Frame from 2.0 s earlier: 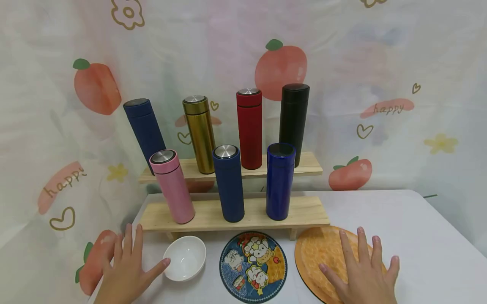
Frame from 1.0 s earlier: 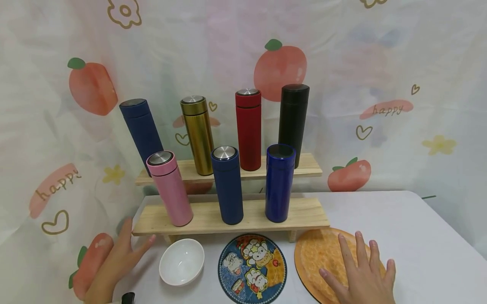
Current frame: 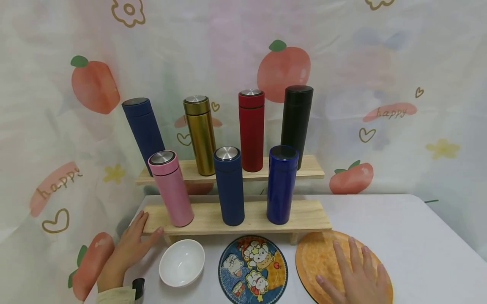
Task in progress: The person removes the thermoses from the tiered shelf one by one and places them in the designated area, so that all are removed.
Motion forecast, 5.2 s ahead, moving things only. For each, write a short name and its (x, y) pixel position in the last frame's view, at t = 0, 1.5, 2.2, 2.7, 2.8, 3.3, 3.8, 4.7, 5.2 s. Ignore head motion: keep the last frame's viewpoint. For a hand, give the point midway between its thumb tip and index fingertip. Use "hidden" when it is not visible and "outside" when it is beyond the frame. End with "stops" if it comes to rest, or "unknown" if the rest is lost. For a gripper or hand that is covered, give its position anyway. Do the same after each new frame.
glossy blue thermos with dark top: (281, 184) (281, 184) (282, 185) (282, 185) (282, 185) (281, 183) (288, 183) (342, 171) (346, 177)
right hand: (333, 255) (301, 189) (292, 183) (289, 186) (289, 186) (289, 187) (295, 186) (345, 174) (350, 179)

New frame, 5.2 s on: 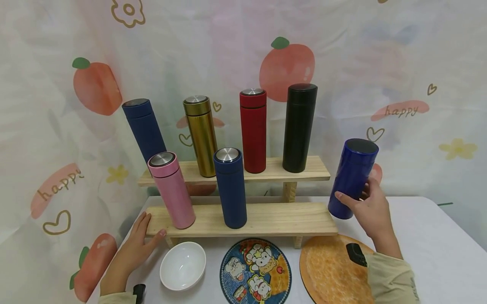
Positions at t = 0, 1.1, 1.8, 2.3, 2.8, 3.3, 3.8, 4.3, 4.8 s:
glossy blue thermos with dark top: (352, 179) (349, 193) (345, 186) (339, 179) stops
right hand: (355, 181) (354, 196) (350, 189) (345, 181) (346, 183) (357, 172) (370, 144) (329, 149) (290, 166)

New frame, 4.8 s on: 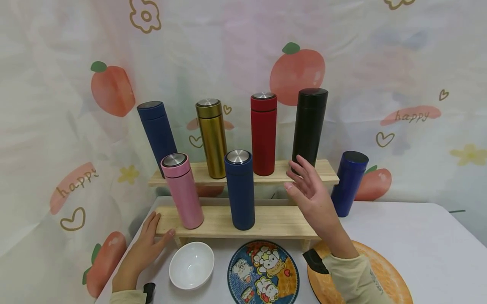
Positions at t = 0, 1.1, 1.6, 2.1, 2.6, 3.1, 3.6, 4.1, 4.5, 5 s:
matte navy thermos with silver top: (241, 189) (242, 190) (241, 190) (241, 188) (241, 186) (241, 186) (244, 187) (265, 183) (290, 179) (320, 176)
right hand: (300, 169) (253, 188) (252, 190) (252, 189) (252, 187) (252, 187) (254, 188) (275, 186) (299, 181) (327, 179)

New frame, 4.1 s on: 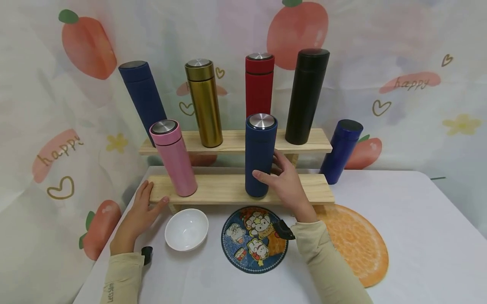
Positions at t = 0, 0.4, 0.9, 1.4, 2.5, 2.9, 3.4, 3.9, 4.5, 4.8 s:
matte navy thermos with silver top: (259, 155) (284, 151) (315, 148) (340, 146) (374, 152) (381, 153) (379, 155) (372, 157) (367, 153) (366, 153)
right hand: (270, 158) (294, 153) (322, 151) (344, 149) (377, 155) (383, 155) (385, 158) (379, 159) (375, 155) (373, 154)

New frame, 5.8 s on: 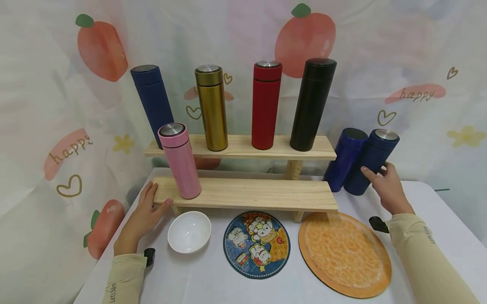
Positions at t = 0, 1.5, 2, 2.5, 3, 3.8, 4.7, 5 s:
right hand: (382, 162) (359, 142) (323, 149) (287, 158) (253, 163) (224, 169) (203, 169) (196, 169)

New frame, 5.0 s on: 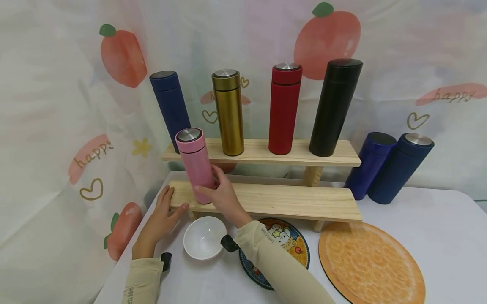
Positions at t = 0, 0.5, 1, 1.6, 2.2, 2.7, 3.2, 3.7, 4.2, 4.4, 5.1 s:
pink thermos: (196, 165) (197, 165) (198, 167) (211, 168) (233, 167) (252, 167) (274, 166) (292, 164) (311, 163) (317, 164) (348, 164)
right hand: (211, 173) (206, 169) (207, 168) (219, 170) (240, 170) (257, 171) (280, 170) (298, 167) (316, 165) (323, 165) (353, 166)

